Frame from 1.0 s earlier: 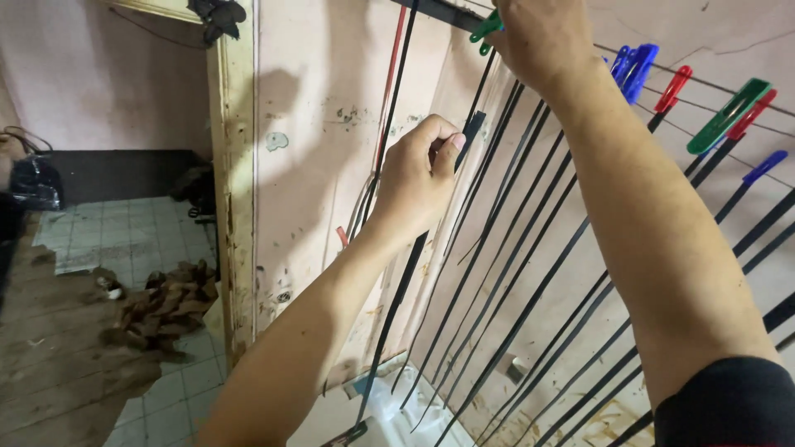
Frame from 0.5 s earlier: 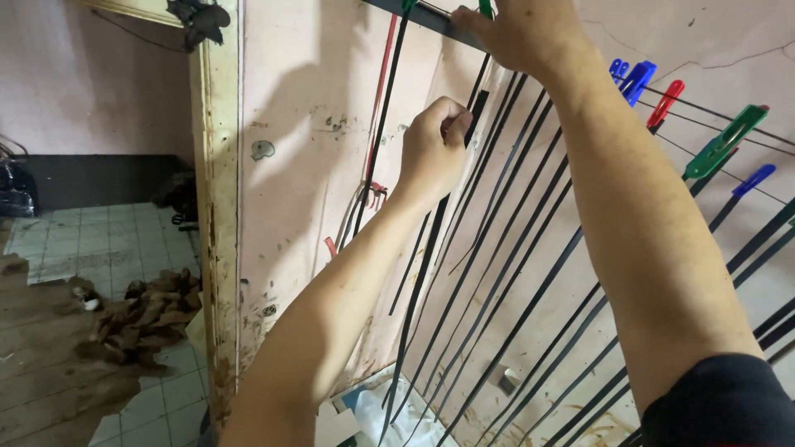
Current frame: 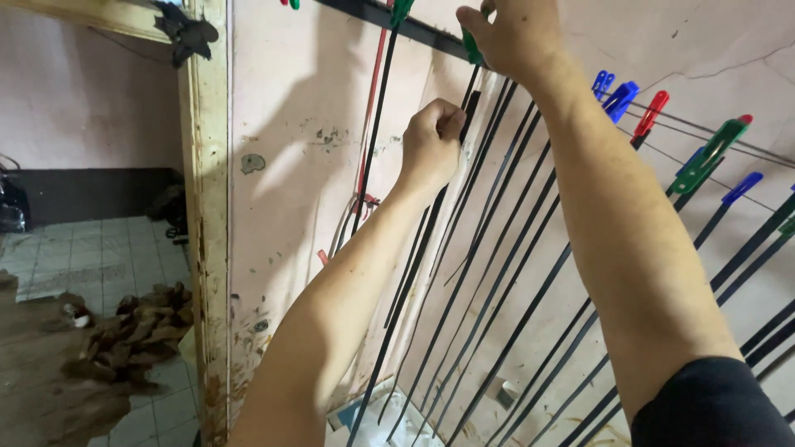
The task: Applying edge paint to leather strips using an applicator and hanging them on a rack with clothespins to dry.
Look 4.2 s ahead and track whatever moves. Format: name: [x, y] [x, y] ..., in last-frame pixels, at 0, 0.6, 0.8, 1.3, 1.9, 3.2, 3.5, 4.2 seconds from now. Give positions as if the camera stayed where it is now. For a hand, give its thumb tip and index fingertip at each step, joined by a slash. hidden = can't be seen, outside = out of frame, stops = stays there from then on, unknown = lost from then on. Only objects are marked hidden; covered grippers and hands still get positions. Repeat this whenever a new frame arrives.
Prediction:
black leather strip: [411, 271] [416, 248] [419, 245] [415, 247] [411, 248] [391, 229] [390, 228] [346, 443]
left hand: [459, 117]/[465, 122] [457, 102]/[463, 103] [461, 97]/[466, 100] [460, 93]/[466, 94] [458, 94]/[466, 94] [396, 203]/[401, 206] [402, 215]/[391, 206] outside

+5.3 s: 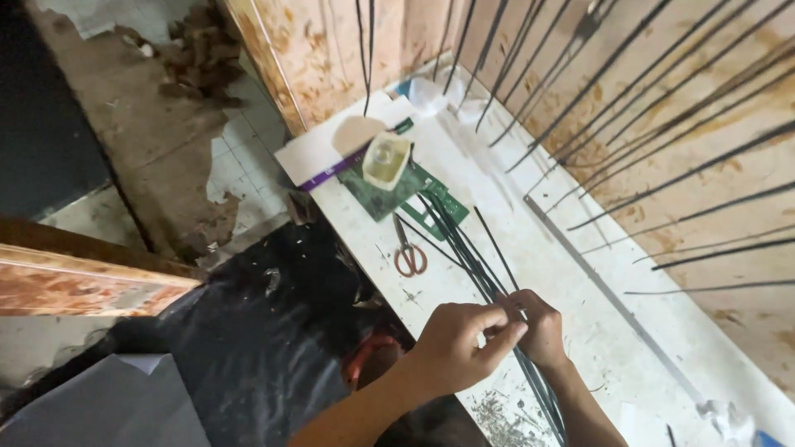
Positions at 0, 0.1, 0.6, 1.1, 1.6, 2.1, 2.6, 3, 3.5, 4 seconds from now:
black leather strip: hidden hidden hidden hidden [568, 398] outside outside outside outside outside
left hand: [520, 332]/[492, 347] [525, 355]/[502, 366] outside outside outside outside outside outside outside outside
right hand: [501, 309]/[508, 305] [501, 337]/[501, 315] [526, 384]/[525, 383] [554, 398]/[562, 388] [574, 402]/[570, 403] outside outside outside outside outside

